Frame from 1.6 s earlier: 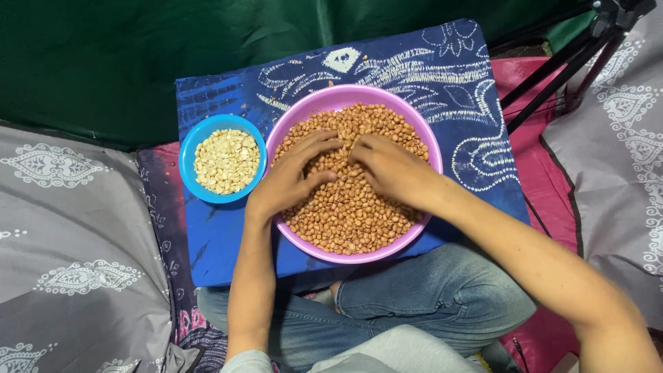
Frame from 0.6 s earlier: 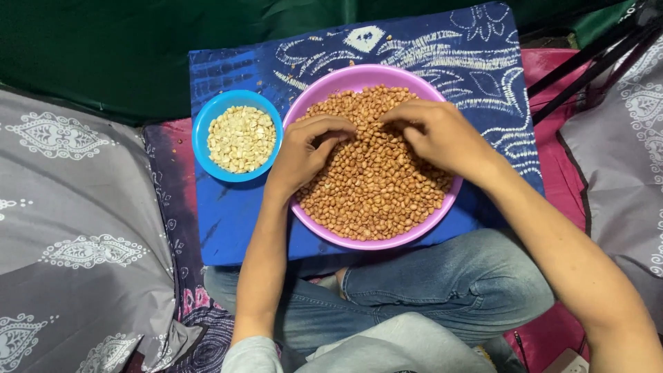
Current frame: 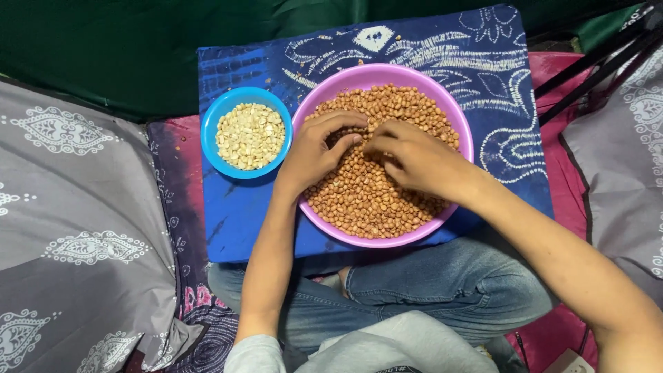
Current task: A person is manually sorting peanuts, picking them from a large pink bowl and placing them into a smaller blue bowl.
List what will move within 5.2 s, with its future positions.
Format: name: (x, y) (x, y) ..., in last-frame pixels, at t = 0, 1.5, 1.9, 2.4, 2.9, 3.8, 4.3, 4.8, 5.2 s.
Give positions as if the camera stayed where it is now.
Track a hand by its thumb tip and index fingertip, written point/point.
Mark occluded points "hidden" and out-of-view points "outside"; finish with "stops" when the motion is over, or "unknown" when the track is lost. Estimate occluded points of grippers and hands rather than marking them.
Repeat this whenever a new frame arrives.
left hand: (358, 135)/(366, 125) (374, 156)/(378, 147) (375, 161)/(380, 147) (374, 153)/(380, 141) (373, 151)/(380, 139) (372, 149)/(378, 145) (365, 152)/(374, 153) stops
right hand: (393, 165)/(371, 150) (402, 152)/(385, 138) (401, 153)/(384, 142) (400, 153)/(386, 142) (400, 153)/(385, 139) (407, 150)/(387, 137) stops

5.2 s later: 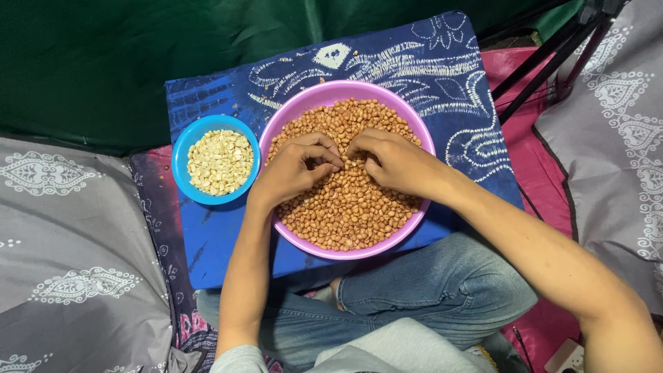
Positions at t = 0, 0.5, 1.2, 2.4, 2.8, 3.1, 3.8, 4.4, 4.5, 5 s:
left hand: (333, 170)/(340, 168) (334, 170)/(340, 164) (331, 160)/(343, 152) (310, 142)/(323, 121) (306, 141)/(323, 124) (311, 141)/(325, 122) (334, 171)/(325, 113) (346, 191)/(351, 119) (341, 174)/(344, 114) (352, 212)/(361, 144)
right hand: (374, 162)/(354, 149) (371, 160)/(352, 156) (389, 139)/(375, 131) (369, 152)/(351, 131) (369, 185)/(346, 175) (376, 165)/(357, 151) (380, 216)/(381, 215) (379, 176)/(370, 174) (375, 201)/(368, 204) (376, 168)/(361, 161)

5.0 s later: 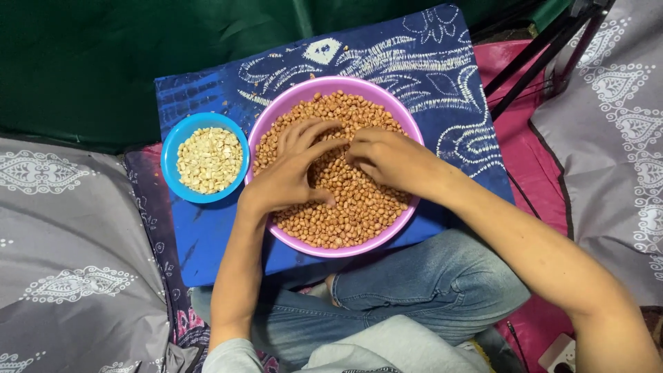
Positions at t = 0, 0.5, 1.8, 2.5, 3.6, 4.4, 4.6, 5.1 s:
left hand: (339, 210)/(349, 142) (329, 164)/(334, 153) (330, 166)/(341, 157) (331, 174)/(335, 169) (337, 167)/(342, 159) (326, 151)/(333, 144) (330, 153)/(331, 138) (335, 160)/(331, 133)
right hand: (365, 165)/(350, 158) (362, 167)/(344, 152) (362, 153)/(348, 138) (360, 161)/(338, 132) (350, 163)/(331, 119) (355, 154)/(339, 117) (345, 157)/(331, 123) (343, 155)/(329, 127)

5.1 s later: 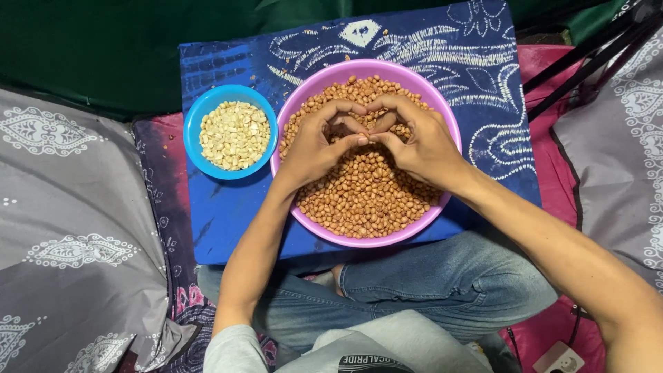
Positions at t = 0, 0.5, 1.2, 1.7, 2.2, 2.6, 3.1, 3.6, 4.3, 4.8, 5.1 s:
left hand: (367, 138)/(366, 110) (329, 107)/(342, 97) (335, 161)/(340, 134) (359, 136)/(361, 126) (348, 129)/(352, 124) (327, 108)/(329, 101) (331, 106)/(333, 91) (369, 120)/(371, 80) (310, 129)/(301, 101) (355, 110)/(351, 70) (351, 124)/(348, 96)
right hand: (375, 134)/(366, 103) (357, 157)/(337, 144) (363, 160)/(345, 139) (378, 132)/(372, 109) (372, 138)/(366, 125) (339, 195)/(316, 188) (392, 128)/(375, 120) (408, 145)/(395, 107) (395, 135)/(373, 120) (405, 134)/(388, 114) (384, 165)/(374, 151)

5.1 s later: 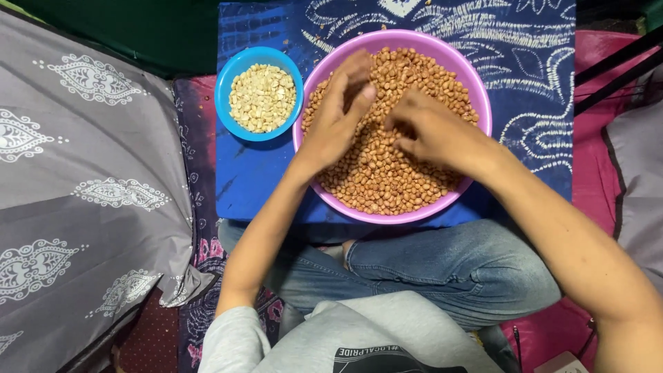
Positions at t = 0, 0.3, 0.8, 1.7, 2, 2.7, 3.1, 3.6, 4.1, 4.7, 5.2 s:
peanut: hidden hidden hidden (382, 104) (387, 100) (396, 82) (392, 91) (386, 96) (388, 90) stops
left hand: (370, 91)/(372, 64) (375, 136)/(385, 110) (360, 126)/(379, 94) (380, 107)/(373, 79) (388, 101)/(376, 66) (396, 91)/(387, 76) (386, 95)/(390, 82) (389, 96)/(393, 90) (390, 91)/(395, 89) (390, 87)/(395, 85) (390, 83)/(395, 85)
right hand: (401, 141)/(393, 126) (417, 123)/(400, 102) (400, 143)/(383, 133) (391, 108)/(376, 91) (385, 106)/(379, 81) (397, 83)/(401, 59) (392, 90)/(400, 58) (392, 99)/(387, 90) (391, 98)/(391, 89) (392, 94)/(396, 81) (390, 98)/(399, 81)

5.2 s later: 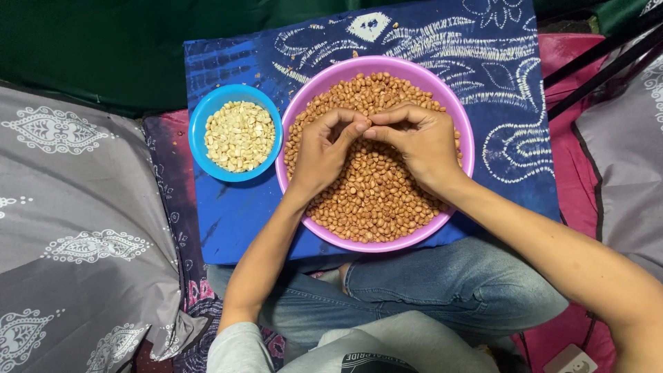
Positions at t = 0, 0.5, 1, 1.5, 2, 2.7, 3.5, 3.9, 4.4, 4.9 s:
left hand: (365, 121)/(371, 122) (363, 124)/(367, 122) (365, 123)/(367, 119) (359, 124)/(368, 121) (365, 127)/(373, 124) (362, 125)/(362, 114) (370, 136)/(365, 130) (363, 137)/(362, 136) (363, 129)/(367, 124) (365, 132)/(364, 127)
right hand: (367, 135)/(374, 118) (369, 130)/(373, 117) (372, 122)/(370, 116) (368, 131)/(372, 120) (376, 120)/(371, 124) (368, 128)/(369, 114) (367, 139)/(370, 120) (376, 142)/(370, 133) (381, 129)/(375, 116) (386, 128)/(380, 115)

